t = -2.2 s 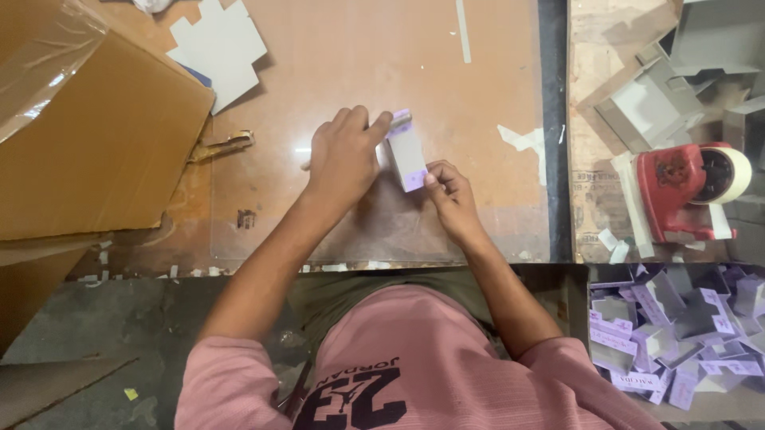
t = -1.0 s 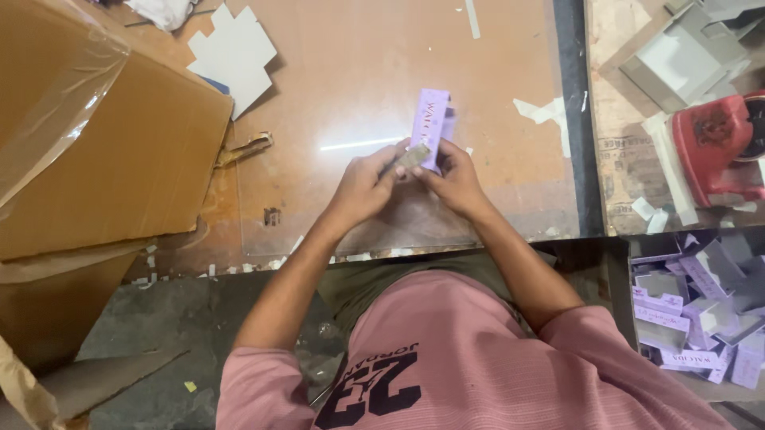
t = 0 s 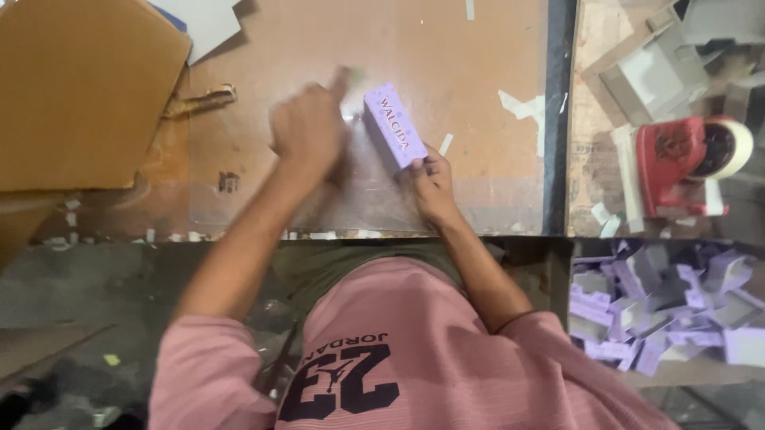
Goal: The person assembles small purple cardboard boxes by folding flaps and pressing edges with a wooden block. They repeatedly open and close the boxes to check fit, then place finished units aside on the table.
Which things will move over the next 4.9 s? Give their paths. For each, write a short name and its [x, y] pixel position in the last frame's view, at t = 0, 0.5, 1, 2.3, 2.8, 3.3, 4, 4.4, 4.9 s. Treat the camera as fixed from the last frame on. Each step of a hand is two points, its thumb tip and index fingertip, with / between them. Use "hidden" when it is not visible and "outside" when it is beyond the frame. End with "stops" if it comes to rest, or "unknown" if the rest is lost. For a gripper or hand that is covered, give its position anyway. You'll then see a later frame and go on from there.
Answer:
small purple cardboard box: [394, 128] [402, 151] [405, 154] [401, 139] [402, 140] [398, 134] [391, 122] [387, 135] [394, 143]
flat wooden stick: [335, 96] [376, 110] [367, 125] [377, 121] [387, 121] [408, 160] [398, 161] [381, 122] [334, 89]
left hand: [353, 118]/[344, 81] [401, 131]/[389, 88] [401, 145]/[385, 129] [373, 135]/[385, 106] [381, 136]/[394, 108] [406, 145]/[409, 125] [393, 159]/[411, 137] [379, 125]/[391, 106] [346, 89]/[344, 68]
right hand: [417, 162]/[406, 146] [452, 149]/[427, 123] [447, 141]/[440, 118] [415, 179]/[403, 171] [417, 171]/[405, 163] [412, 164]/[401, 159] [403, 163]/[398, 160] [403, 168]/[397, 156] [417, 171]/[415, 172]

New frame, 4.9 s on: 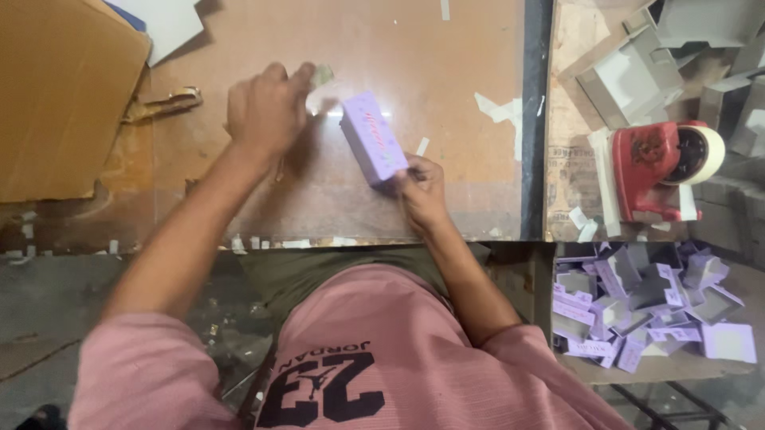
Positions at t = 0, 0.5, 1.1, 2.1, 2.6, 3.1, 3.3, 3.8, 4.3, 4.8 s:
small purple cardboard box: [373, 141] [375, 143] [383, 157] [368, 164] [371, 165] [358, 153] [357, 150] [360, 143] [352, 149] [356, 152]
flat wooden stick: [306, 88] [354, 99] [372, 120] [378, 138] [378, 142] [351, 202] [367, 197] [295, 161] [302, 165] [306, 168]
left hand: [319, 88]/[315, 67] [352, 105]/[352, 93] [385, 141]/[392, 131] [377, 153]/[389, 135] [376, 154]/[389, 139] [343, 215]/[360, 197] [360, 203]/[368, 178] [296, 161]/[295, 148] [326, 160]/[313, 157] [326, 160]/[311, 157]
right hand: [397, 169]/[395, 169] [376, 181]/[432, 127] [367, 199]/[430, 135] [372, 210]/[406, 135] [374, 207]/[401, 134] [374, 205]/[404, 132] [371, 204]/[404, 133] [373, 194]/[410, 128] [387, 159]/[397, 129] [395, 135]/[398, 131]

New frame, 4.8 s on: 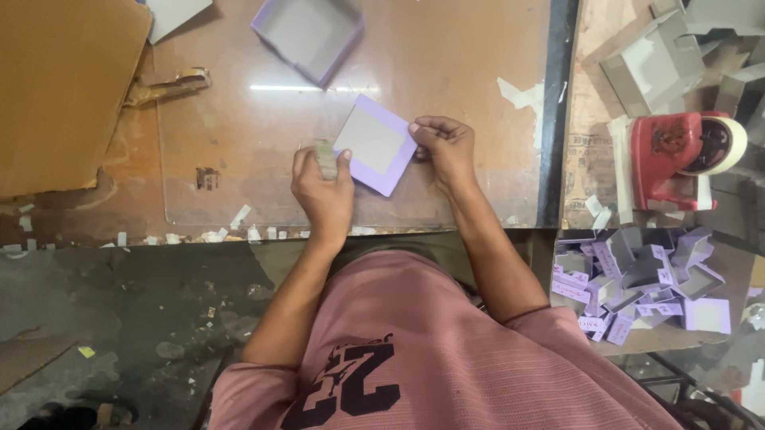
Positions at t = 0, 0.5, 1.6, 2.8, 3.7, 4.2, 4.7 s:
small purple cardboard box: [374, 145] [374, 138] [729, 290] hidden hidden hidden hidden
small purple cardboard box: [307, 33] [307, 33] [307, 33] [336, 137] [371, 135] [371, 142] [386, 127]
flat wooden stick: [324, 162] [339, 161] [280, 183] [368, 151] [365, 155] [312, 99] [361, 146]
left hand: [345, 154]/[329, 151] [346, 163]/[336, 152] [283, 144]/[287, 143] [351, 172]/[367, 134] [350, 161]/[375, 128] [309, 123]/[315, 81] [351, 160]/[376, 125]
right hand: [414, 127]/[416, 121] [414, 119]/[419, 115] [651, 226]/[729, 255] [370, 153]/[362, 141] [374, 161]/[362, 147] stops

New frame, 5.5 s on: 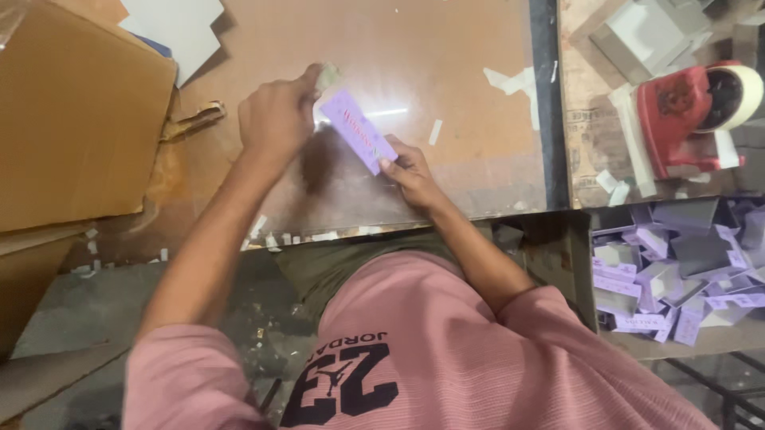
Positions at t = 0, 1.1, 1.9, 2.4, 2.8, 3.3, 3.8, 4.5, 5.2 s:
small purple cardboard box: [356, 131] [370, 149] [389, 143] [386, 140] [388, 137] [384, 146] [376, 141] [390, 142] [374, 136]
flat wooden stick: [316, 91] [398, 170] [358, 116] [362, 126] [361, 148] [364, 103] [346, 101] [370, 108] [389, 174]
left hand: [320, 107]/[333, 73] [379, 189]/[400, 151] [349, 125]/[364, 91] [356, 136]/[371, 103] [353, 152]/[363, 124] [358, 125]/[369, 94] [337, 111]/[349, 79] [365, 129]/[379, 99] [374, 179]/[396, 152]
right hand: [384, 168]/[372, 160] [405, 179]/[397, 173] [407, 169]/[406, 171] [405, 169]/[397, 154] [395, 185]/[385, 168] [403, 170]/[388, 159] [401, 176]/[391, 158] [403, 173]/[391, 167] [393, 177]/[386, 178]

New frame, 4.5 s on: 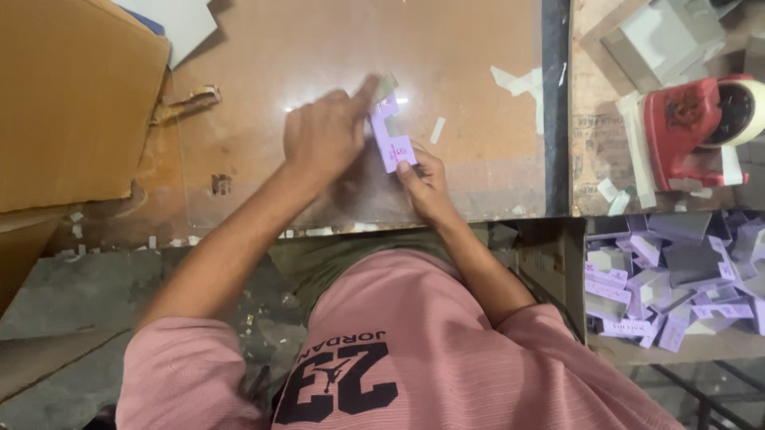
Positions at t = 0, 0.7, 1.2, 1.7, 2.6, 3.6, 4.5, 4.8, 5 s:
small purple cardboard box: [391, 134] [374, 126] [372, 134] [354, 94] [359, 96] [358, 108] [365, 112] stops
flat wooden stick: [372, 99] [389, 170] [310, 89] [385, 100] [394, 99] [369, 145] [266, 148] stops
left hand: [366, 121]/[381, 90] [373, 174]/[396, 147] [308, 102]/[305, 74] [383, 89]/[371, 98] [386, 107]/[394, 98] [358, 156]/[371, 129] [325, 125]/[319, 109] [328, 123]/[319, 106] [329, 121]/[326, 107]
right hand: [403, 168]/[391, 160] [393, 171]/[385, 172] [415, 147]/[405, 130] [351, 151]/[422, 86] [359, 144]/[423, 87] [367, 161]/[412, 85] [367, 164]/[414, 99] stops

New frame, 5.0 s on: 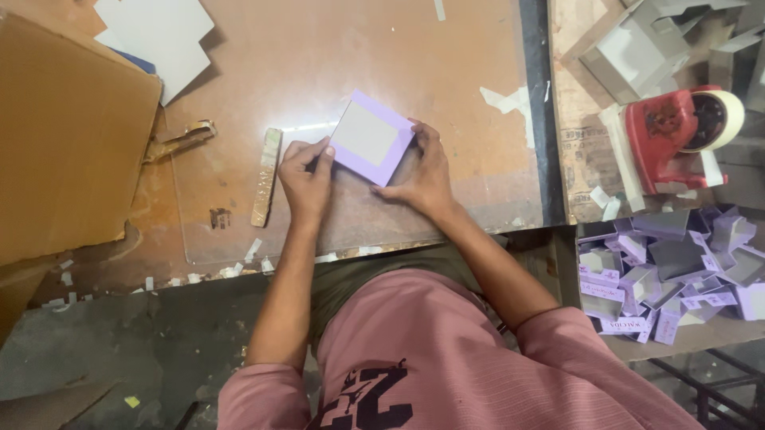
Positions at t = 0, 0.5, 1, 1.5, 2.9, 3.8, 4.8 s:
small purple cardboard box: [371, 139] [378, 145] [531, 290] [659, 284] hidden hidden hidden
flat wooden stick: [265, 177] [265, 177] [265, 177] [265, 177] [302, 135] [271, 20] [262, 25]
left hand: [331, 150]/[328, 136] [342, 161]/[337, 146] [314, 166]/[302, 141] [319, 174]/[318, 166] [307, 140]/[297, 127] [281, 21]/[252, 10] [273, 18]/[248, 15]
right hand: [373, 187]/[415, 123] [378, 185]/[419, 125] [549, 323]/[568, 285] [589, 289]/[604, 289] [371, 150]/[382, 121] outside outside

